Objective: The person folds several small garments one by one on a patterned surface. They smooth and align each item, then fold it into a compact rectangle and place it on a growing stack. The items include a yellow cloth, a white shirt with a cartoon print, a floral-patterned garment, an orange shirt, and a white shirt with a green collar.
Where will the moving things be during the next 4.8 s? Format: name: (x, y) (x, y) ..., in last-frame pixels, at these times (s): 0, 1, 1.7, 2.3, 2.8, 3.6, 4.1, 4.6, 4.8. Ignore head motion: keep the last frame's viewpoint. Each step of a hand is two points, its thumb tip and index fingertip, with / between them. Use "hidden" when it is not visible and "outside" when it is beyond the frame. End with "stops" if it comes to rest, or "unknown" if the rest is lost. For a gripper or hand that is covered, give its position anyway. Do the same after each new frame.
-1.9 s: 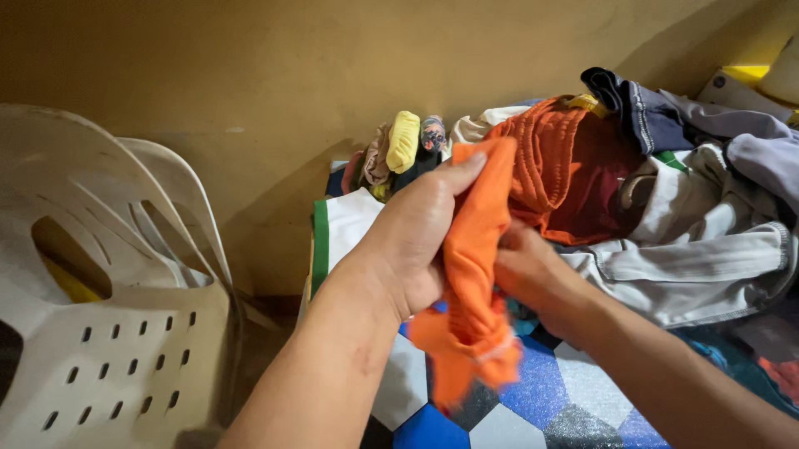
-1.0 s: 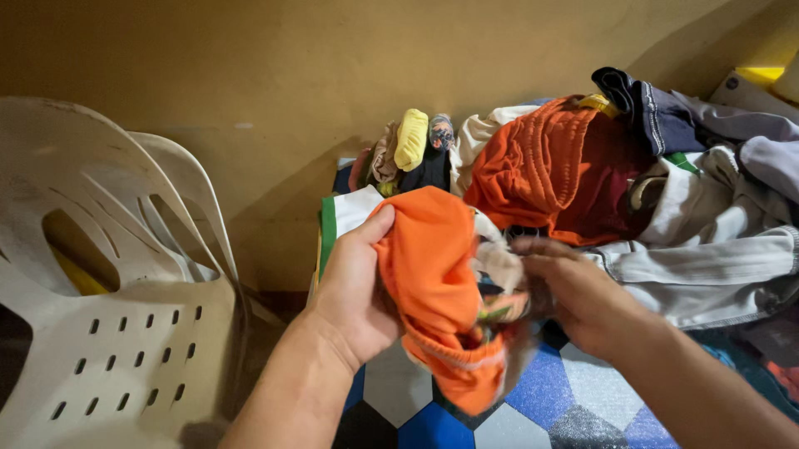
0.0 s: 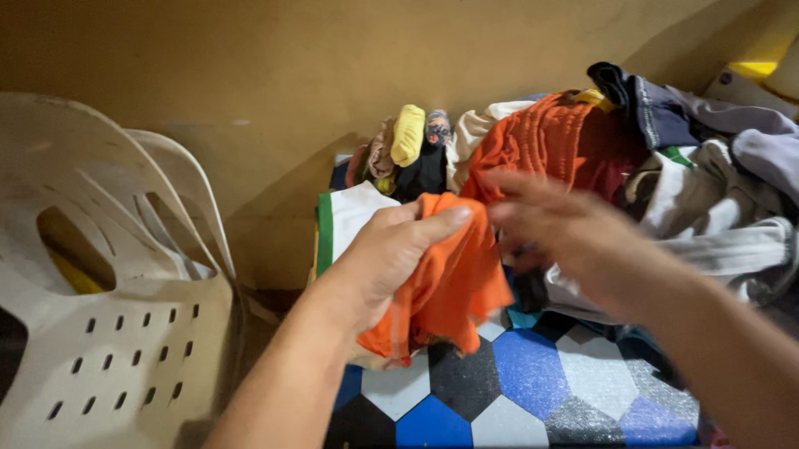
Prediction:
orange cartoon-print briefs: (443, 281) (458, 282) (489, 254) (497, 299) (496, 248) (479, 252) (486, 259) (477, 253) (491, 219)
left hand: (454, 216)/(464, 216) (445, 164)/(500, 196) (370, 168)/(406, 183) (467, 123)/(542, 169) (413, 230)/(412, 224) (375, 189)/(363, 184) (478, 263)/(502, 246) (452, 217)/(483, 228) (463, 237)/(469, 262)
right hand: (510, 216)/(500, 194) (514, 221)/(486, 218) (592, 192)/(567, 210) (506, 193)/(498, 166) (629, 184)/(607, 187) (593, 188)/(611, 200) (564, 135)/(557, 152) (535, 215)/(508, 128) (548, 201)/(512, 123)

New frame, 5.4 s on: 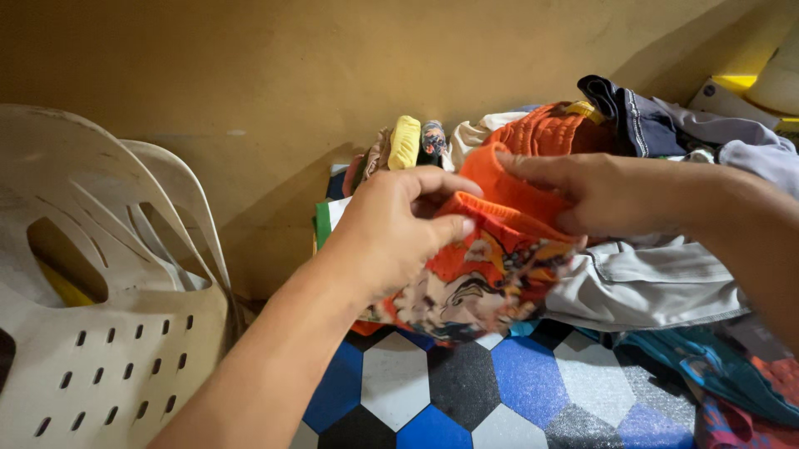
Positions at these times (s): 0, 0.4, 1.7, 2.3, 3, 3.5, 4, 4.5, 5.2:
orange cartoon-print briefs: (487, 259) (495, 272) (485, 347) (453, 346) (485, 349) (366, 278) (273, 239) (326, 226) (351, 310)
folded white shorts with green waistband: (332, 221) (332, 221) (332, 221) (332, 221) (332, 221) (332, 221) (343, 238) (420, 199) (331, 231)
left hand: (472, 225)/(476, 193) (473, 190)/(480, 180) (450, 376)/(464, 351) (423, 322)/(412, 322) (463, 344)/(473, 343) (357, 259)/(371, 254) (262, 214)/(277, 214) (315, 207)/(328, 208) (287, 243)/(294, 250)
right hand: (562, 222)/(507, 163) (558, 222)/(512, 169) (562, 383)/(539, 374) (487, 341)/(489, 305) (509, 344)/(482, 348) (430, 251)/(423, 259) (377, 250)/(386, 254) (478, 190)/(474, 189) (392, 244)/(396, 237)

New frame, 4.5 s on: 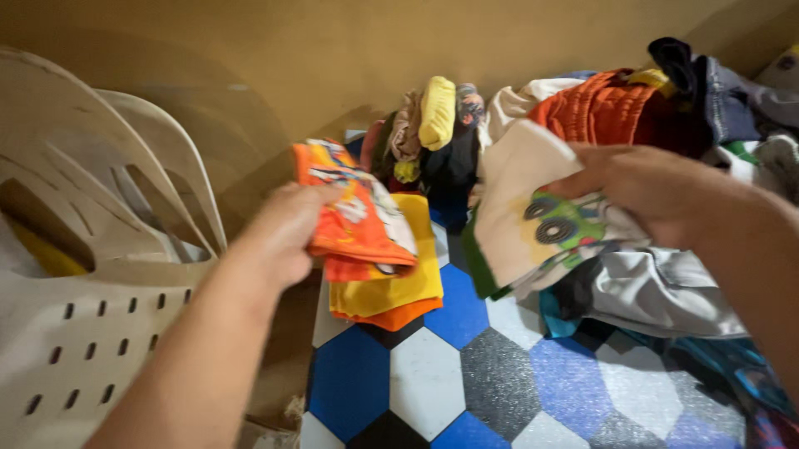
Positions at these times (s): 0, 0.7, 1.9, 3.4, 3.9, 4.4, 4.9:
orange cartoon-print briefs: (358, 215) (377, 307) hidden hidden hidden hidden hidden
folded white shorts with green waistband: (539, 210) (383, 234) (512, 281) stops
white cartoon shirt with green collar: (755, 162) (755, 162) (755, 162) (643, 78) (569, 247) (572, 268) (565, 276)
left hand: (341, 188)/(355, 189) (305, 228)/(312, 235) (389, 246)/(369, 203) (635, 141)/(603, 94) (611, 97)/(616, 95) (653, 141)/(653, 143) (658, 148)/(654, 161)
right hand: (546, 178)/(533, 175) (427, 235)/(429, 225) (416, 313)/(421, 262) outside (630, 209)/(631, 156) (655, 182)/(625, 186) (658, 176)/(626, 187)

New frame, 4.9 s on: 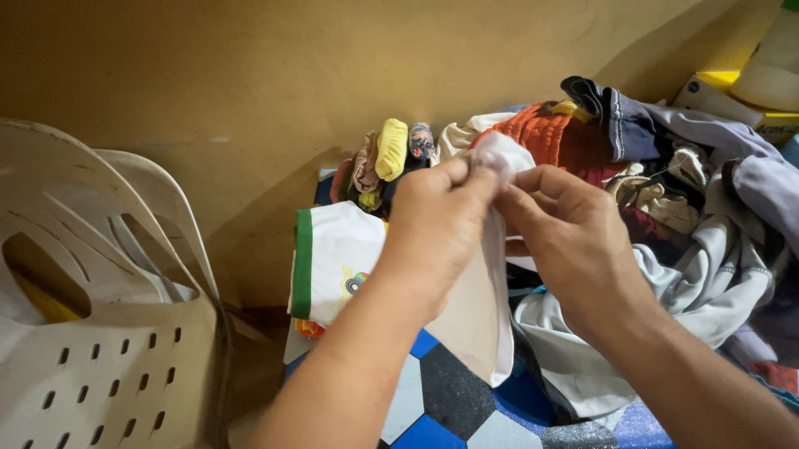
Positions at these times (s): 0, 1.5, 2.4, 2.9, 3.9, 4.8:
white cartoon shirt with green collar: (481, 274) (552, 266) (477, 245) (458, 263) (488, 219) (481, 245)
left hand: (495, 166)/(507, 175) (521, 225)/(530, 215) (396, 268)/(365, 264) (442, 131)/(452, 164) (521, 257)/(474, 279) (417, 136)/(441, 176)
right hand: (503, 185)/(491, 196) (502, 229)/(487, 226) (610, 114)/(567, 88) (550, 144)/(513, 145) (572, 109)/(537, 113) (578, 143)/(554, 165)

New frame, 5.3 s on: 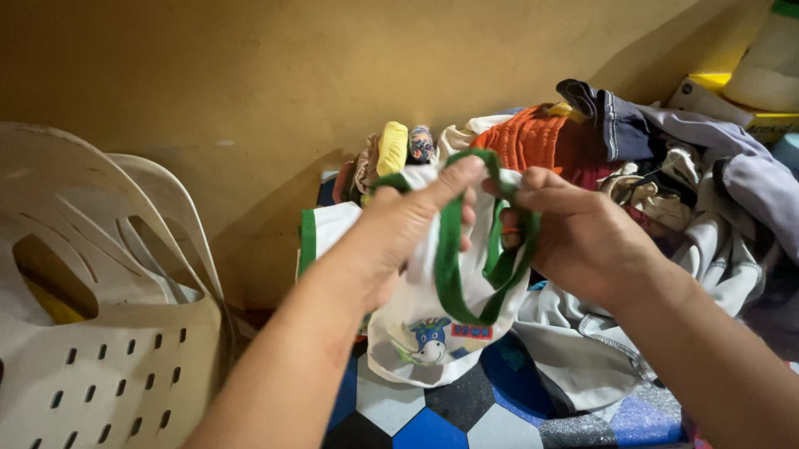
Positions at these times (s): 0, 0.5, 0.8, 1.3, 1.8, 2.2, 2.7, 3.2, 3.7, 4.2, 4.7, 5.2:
white cartoon shirt with green collar: (443, 281) (443, 272) (439, 260) (481, 250) (454, 245) (485, 231) (463, 298) (472, 256) (422, 299) (429, 306) (407, 290) (408, 291)
light gray shorts: (593, 343) (593, 343) (593, 343) (593, 343) (593, 343) (593, 343) (593, 343) (593, 343) (646, 299) (658, 174) (686, 193) (686, 193)
turquoise shorts: (710, 368) (710, 368) (710, 368) (710, 368) (710, 368) (710, 368) (710, 368) (710, 368) (710, 368) (710, 368) (590, 331) (594, 187)
left hand: (477, 164)/(476, 196) (454, 171)/(465, 182) (433, 153)/(458, 156) (384, 123)/(416, 151) (366, 123)/(386, 144) (418, 192)/(396, 148) (471, 205)/(470, 180) (440, 227)/(419, 214) (392, 217)/(384, 208) (390, 218)/(382, 212) (338, 193)/(338, 187) (373, 185)/(370, 179)
right hand: (524, 191)/(530, 187) (492, 242)/(482, 235) (531, 186)/(465, 227) (658, 90)/(656, 96) (625, 129)/(617, 126) (627, 108)/(618, 110) (482, 187)/(472, 165) (562, 112)/(542, 111) (566, 324)/(547, 277) (569, 197)/(551, 179) (550, 311)/(532, 302) (586, 171)/(572, 162)

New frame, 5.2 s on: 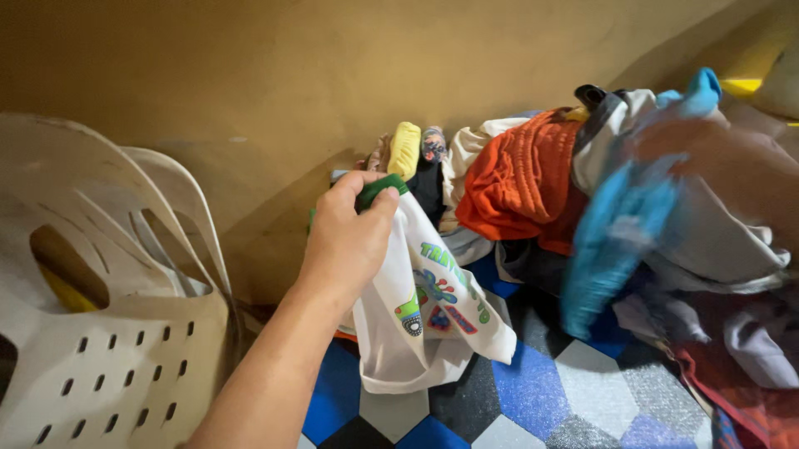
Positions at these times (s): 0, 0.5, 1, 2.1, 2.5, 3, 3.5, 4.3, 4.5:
white cartoon shirt with green collar: (424, 299) (421, 285) (441, 260) (469, 320) (453, 301) (466, 250) (468, 219) (472, 241) (474, 224)
turquoise shorts: (630, 212) (672, 117) stops
left hand: (392, 192)/(389, 185) (411, 112)/(412, 108) (347, 142)/(353, 135) (489, 201)/(462, 226) (440, 195)/(445, 214) (329, 154)/(339, 144) (345, 135)/(359, 137) (355, 207)/(358, 162) (344, 188)/(336, 186)
right hand: (612, 182)/(597, 171) (489, 285)/(457, 286) (614, 204)/(558, 194) (503, 201)/(494, 189) (508, 234)/(483, 217) (618, 161)/(613, 153) (643, 147)/(634, 111) (619, 190)/(596, 163) (633, 169)/(624, 165)

